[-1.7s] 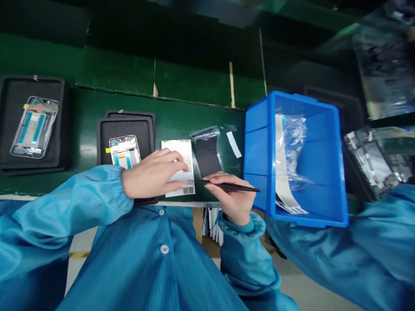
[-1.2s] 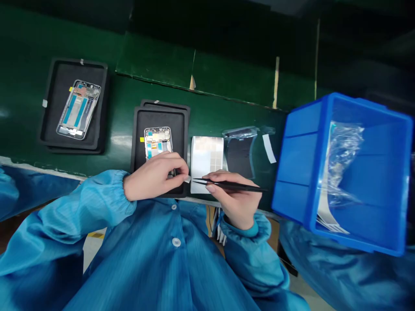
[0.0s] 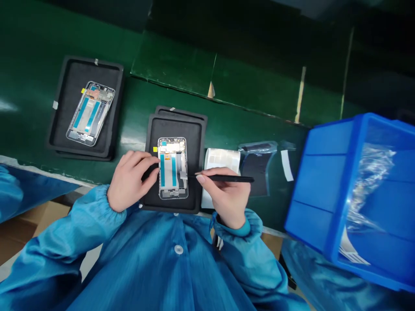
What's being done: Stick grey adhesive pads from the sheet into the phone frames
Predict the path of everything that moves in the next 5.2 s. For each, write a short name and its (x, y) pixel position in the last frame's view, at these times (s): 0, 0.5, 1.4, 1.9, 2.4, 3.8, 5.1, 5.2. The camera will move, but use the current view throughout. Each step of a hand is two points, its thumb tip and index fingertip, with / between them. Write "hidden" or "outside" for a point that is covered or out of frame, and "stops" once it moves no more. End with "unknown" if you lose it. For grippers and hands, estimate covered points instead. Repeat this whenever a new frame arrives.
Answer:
black tweezers: (223, 178) (201, 156) (200, 157) (200, 157) (200, 158) (199, 158) (211, 166) (213, 174)
small grey adhesive pad: (184, 175) (173, 157) (172, 157) (172, 157) (173, 157) (172, 157) (173, 158) hidden
left hand: (157, 169)/(161, 162) (157, 169)/(161, 159) (155, 169)/(161, 158) (155, 168)/(160, 158) (155, 168)/(160, 158) (155, 169)/(160, 158) (163, 172)/(171, 157) (162, 171)/(171, 157)
right hand: (197, 174)/(202, 174) (178, 154)/(182, 155) (177, 156)/(180, 156) (176, 156)/(180, 156) (177, 156)/(180, 156) (177, 156)/(180, 156) (188, 162)/(192, 162) (190, 170)/(194, 168)

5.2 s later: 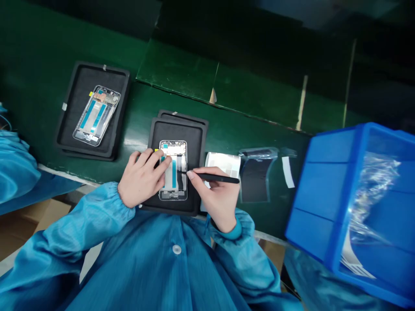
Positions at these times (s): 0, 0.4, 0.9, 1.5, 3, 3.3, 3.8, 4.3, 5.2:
black tweezers: (212, 177) (215, 193) (235, 204) (279, 221) (349, 206) (351, 204) (349, 208) (346, 204) (222, 165)
black adhesive sheet on clear film: (256, 175) (256, 175) (256, 175) (256, 175) (264, 180) (270, 184) (276, 189) (270, 187) (256, 177)
left hand: (163, 172)/(172, 159) (161, 182)/(168, 166) (163, 182)/(167, 161) (236, 172)/(241, 159) (270, 166)/(270, 160) (286, 173)/(277, 173) (292, 178)/(275, 180) (287, 176)/(273, 178) (160, 158)/(165, 147)
right hand: (190, 172)/(194, 171) (193, 189)/(196, 187) (214, 198)/(217, 197) (259, 211)/(259, 209) (321, 190)/(323, 187) (322, 189)/(324, 186) (317, 191)/(325, 188) (315, 187)/(322, 186) (200, 160)/(202, 160)

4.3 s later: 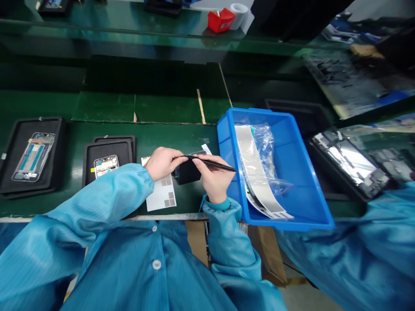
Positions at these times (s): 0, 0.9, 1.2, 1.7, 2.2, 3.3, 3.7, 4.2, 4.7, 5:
black tweezers: (211, 163) (137, 163) (124, 160) (122, 161) (121, 161) (122, 161) (125, 161) (137, 168) (146, 182) (152, 182)
left hand: (186, 157)/(184, 163) (94, 172)/(98, 163) (101, 179)/(100, 167) (103, 181)/(103, 167) (102, 182)/(103, 167) (103, 181)/(104, 167) (109, 183)/(111, 167) (103, 180)/(98, 164) (105, 182)/(107, 169) (90, 180)/(87, 169)
right hand: (194, 159)/(198, 156) (120, 164)/(126, 164) (109, 163)/(114, 162) (107, 163)/(112, 163) (107, 163)/(112, 163) (108, 164)/(112, 164) (110, 163)/(115, 162) (124, 168)/(129, 167) (135, 182)/(139, 184) (140, 184)/(142, 185)

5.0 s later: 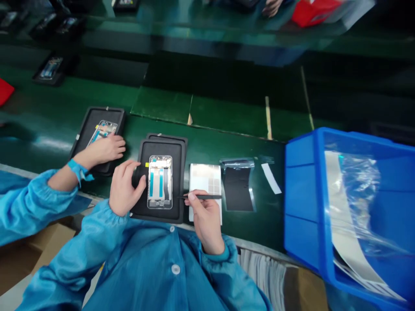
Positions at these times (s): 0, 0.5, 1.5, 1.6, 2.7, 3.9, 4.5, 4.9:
black tweezers: (202, 196) (198, 203) (255, 217) (258, 209) (240, 188) (220, 196) (208, 188) (186, 169)
black foam tray with phone frame: (160, 181) (158, 182) (109, 151) stops
black foam tray with phone frame: hidden hidden (160, 168) (160, 168) (160, 168) (160, 168) (160, 168) (166, 175)
small grey adhesive pad: hidden hidden hidden hidden (216, 181) (187, 190) (180, 186) (163, 172)
left hand: (141, 177)/(139, 166) (138, 184)/(134, 173) (192, 179)/(196, 172) (206, 188)/(211, 180) (206, 188)/(214, 177) (186, 188)/(185, 191) (164, 199)/(163, 190) (169, 213)/(169, 210)
right hand: (190, 195)/(189, 195) (184, 200)/(183, 200) (233, 211)/(235, 208) (234, 202)/(236, 200) (223, 184)/(224, 182) (199, 192)/(204, 189) (189, 185)/(194, 185) (169, 169)/(174, 169)

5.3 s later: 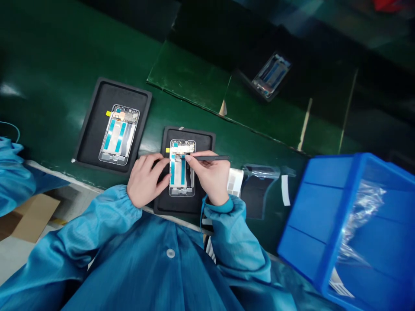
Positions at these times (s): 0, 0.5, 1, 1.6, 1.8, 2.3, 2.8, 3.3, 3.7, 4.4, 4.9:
black tweezers: (207, 157) (205, 158) (205, 158) (205, 158) (204, 158) (204, 158) (223, 189) (241, 214) (284, 233) (318, 224) (314, 221)
black adhesive sheet on clear film: (257, 191) (257, 191) (257, 191) (257, 191) (257, 191) (257, 191) (257, 191) (257, 191) (257, 191) (257, 200) (258, 204)
left hand: (169, 174)/(169, 161) (171, 173)/(171, 156) (171, 173)/(171, 156) (170, 174)/(171, 156) (171, 173)/(169, 156) (173, 174)/(177, 157) (173, 175)/(180, 160) (171, 180)/(175, 162) (230, 186)/(234, 177) (263, 183)/(261, 178) (265, 188)/(257, 185)
right hand: (185, 156)/(189, 156) (185, 156)/(189, 156) (185, 155)/(189, 156) (185, 156)/(188, 156) (185, 156)/(188, 156) (186, 157)/(189, 156) (201, 183)/(204, 181) (219, 206)/(222, 203) (265, 220)/(268, 216) (297, 211)/(299, 205) (293, 208)/(295, 203)

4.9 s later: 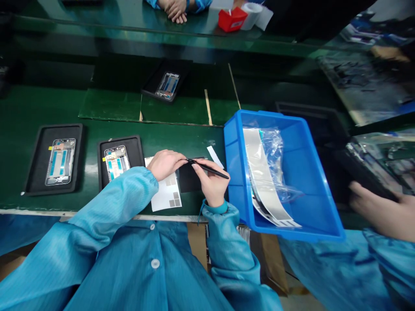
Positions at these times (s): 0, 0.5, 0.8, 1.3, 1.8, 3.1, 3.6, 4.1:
black tweezers: (209, 168) (208, 168) (208, 164) (151, 152) (130, 146) (128, 147) (129, 147) (150, 154)
left hand: (185, 161)/(185, 161) (185, 161)/(184, 161) (183, 160)/(182, 152) (108, 167)/(110, 159) (113, 169)/(112, 157) (114, 170)/(113, 157) (115, 170)/(117, 159) (106, 168)/(100, 154)
right hand: (194, 165)/(196, 161) (193, 164)/(196, 162) (192, 158)/(196, 157) (137, 155)/(142, 156) (117, 151)/(121, 152) (115, 152)/(120, 153) (115, 152)/(120, 153) (136, 155)/(142, 153)

